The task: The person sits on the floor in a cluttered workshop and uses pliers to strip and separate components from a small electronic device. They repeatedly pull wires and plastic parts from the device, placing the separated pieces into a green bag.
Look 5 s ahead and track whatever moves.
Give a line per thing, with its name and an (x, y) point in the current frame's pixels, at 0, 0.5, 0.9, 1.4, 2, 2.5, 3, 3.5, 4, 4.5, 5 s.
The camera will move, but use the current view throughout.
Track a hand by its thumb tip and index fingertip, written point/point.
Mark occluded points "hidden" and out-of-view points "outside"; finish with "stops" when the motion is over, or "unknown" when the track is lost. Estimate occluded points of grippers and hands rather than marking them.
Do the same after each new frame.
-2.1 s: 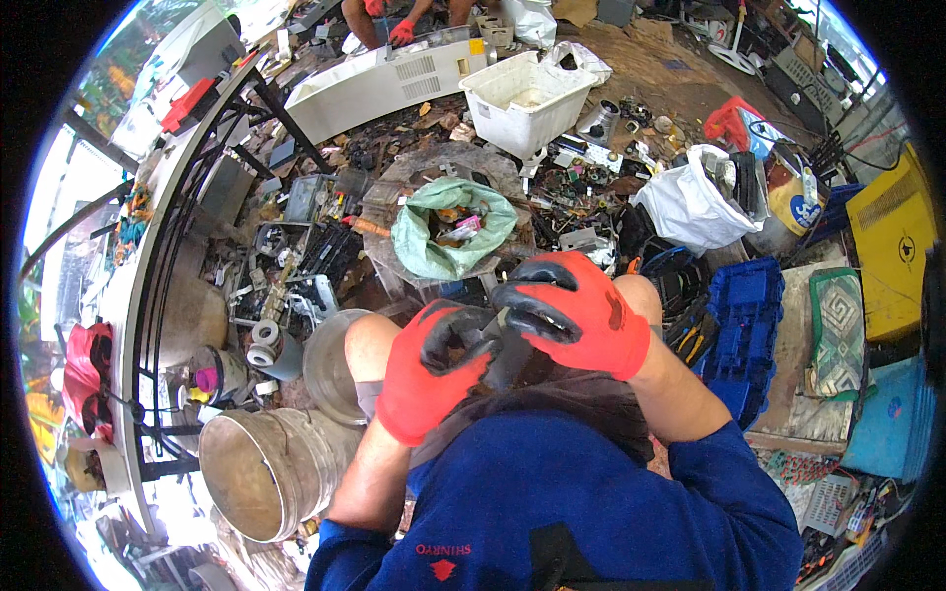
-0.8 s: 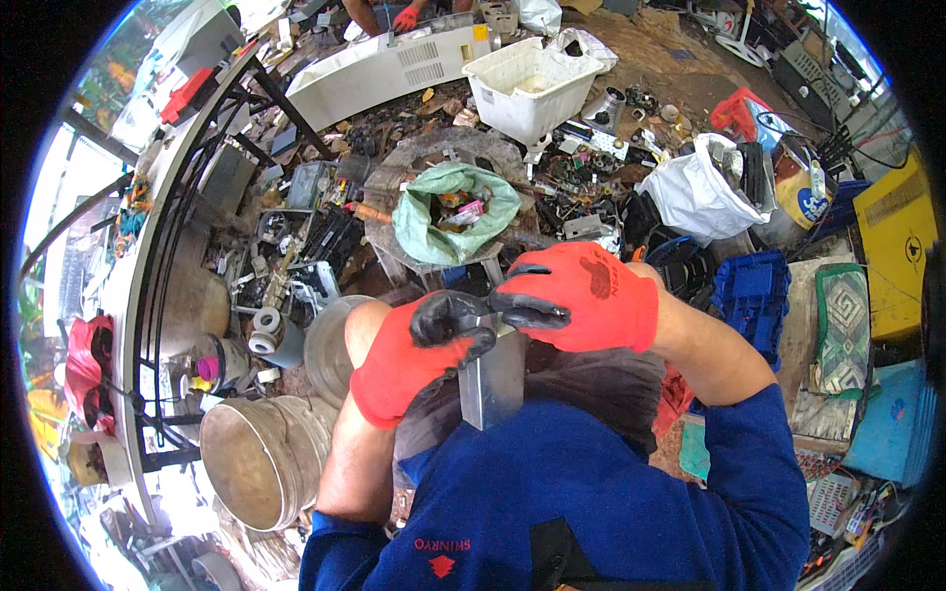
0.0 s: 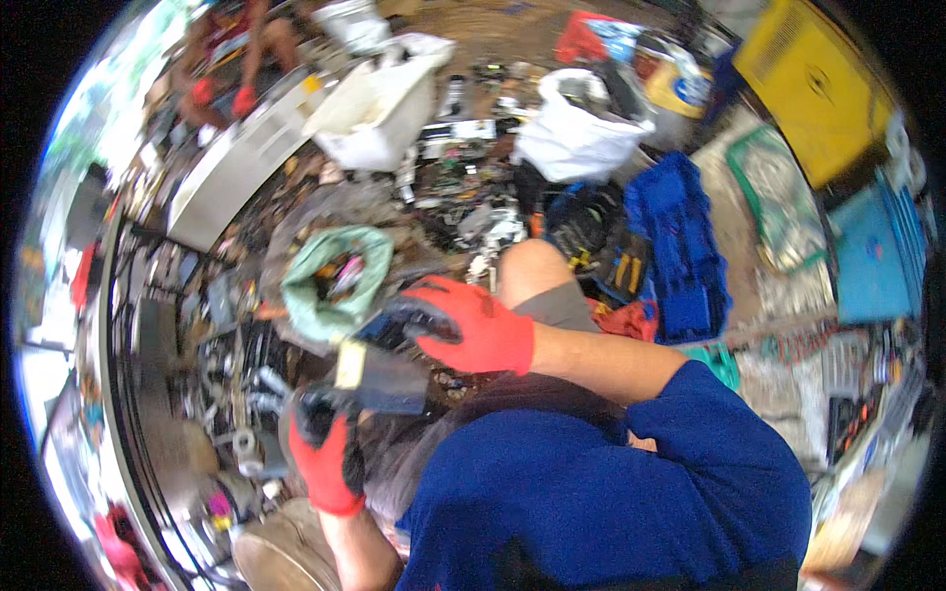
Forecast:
grey metal casing with yellow tape: (378, 378) (368, 374) (377, 362) (369, 388) (378, 366) (389, 366) (388, 357) (386, 352) (383, 351) (381, 350) (375, 355)
screwdriver: hidden hidden hidden (568, 266) (606, 239) (442, 376) (404, 395) (403, 395) (398, 391) (400, 395) (406, 360)
left hand: (342, 410)/(330, 390) (335, 398)/(333, 386) (352, 386)/(345, 377) (337, 412)/(327, 402) (346, 390)/(332, 370) (370, 392)/(352, 367) (380, 405)/(353, 370) (379, 402)/(352, 374) (376, 399)/(350, 367) (378, 396)/(353, 374) (372, 394)/(344, 369)
right hand: (423, 340)/(407, 304) (573, 265)/(582, 252) (565, 256)/(580, 245) (574, 251)/(584, 256) (589, 227)/(582, 229) (463, 385)/(437, 341) (426, 409)/(401, 383) (424, 409)/(404, 391) (428, 404)/(400, 381) (417, 408)/(398, 392) (416, 375)/(399, 336)

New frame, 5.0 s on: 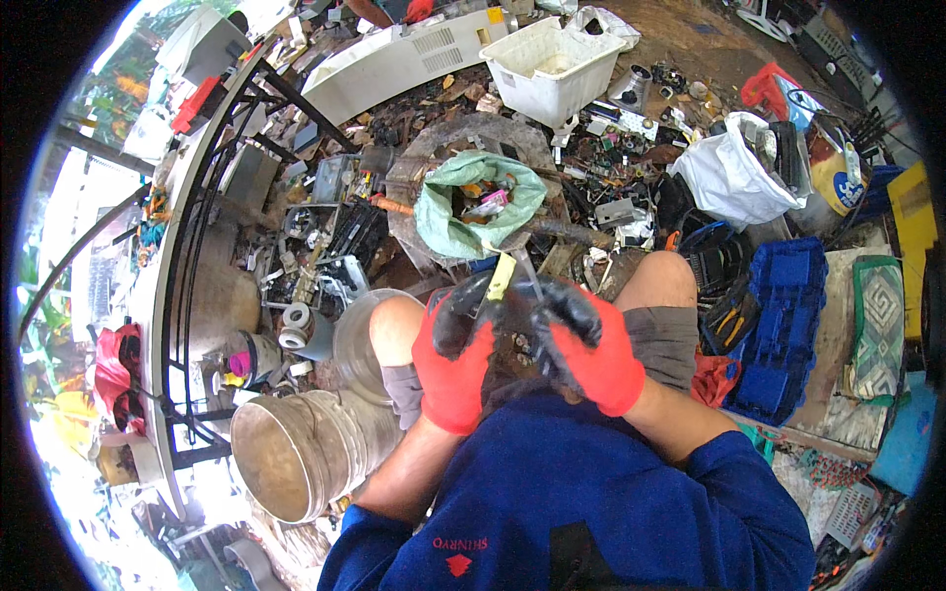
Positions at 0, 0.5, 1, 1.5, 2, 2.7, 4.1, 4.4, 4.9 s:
grey metal casing with yellow tape: (511, 288) (509, 296) (507, 313) (522, 320) (505, 332) (503, 345) (484, 317) (490, 312) (485, 307)
screwdriver: (541, 307) (536, 324) (566, 297) (595, 271) (595, 265) (617, 234) (538, 298) (505, 345) (502, 347)
left hand: (489, 325)/(472, 289) (495, 341)/(479, 297) (501, 356)/(489, 311) (496, 356)/(482, 324) (458, 347)/(454, 327) (457, 365)/(449, 344) (460, 340)/(442, 310) (466, 342)/(447, 319) (465, 345)/(440, 320)
right hand: (545, 326)/(543, 281) (541, 328)/(550, 278) (525, 325)/(531, 291) (565, 281)/(563, 268) (567, 280)/(561, 247) (588, 237)/(585, 218) (542, 309)/(536, 258) (514, 366)/(509, 326) (516, 371)/(511, 334)

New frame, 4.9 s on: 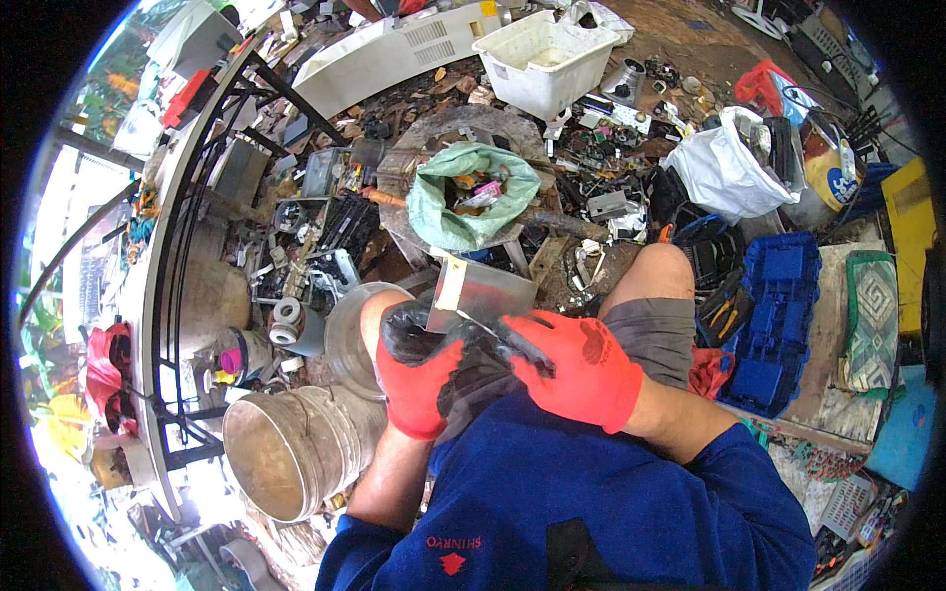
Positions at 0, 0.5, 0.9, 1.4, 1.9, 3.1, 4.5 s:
left hand: (462, 337)/(436, 312) (463, 337)/(434, 314) (463, 336)/(435, 316) (462, 335)/(434, 312) (466, 337)/(433, 314) (473, 333)/(440, 306) (481, 345)/(471, 309)
right hand: (515, 363)/(509, 325) (512, 364)/(504, 324) (510, 363)/(502, 322) (511, 361)/(503, 323) (508, 362)/(500, 323) (516, 351)/(506, 318) (504, 323)/(505, 281)

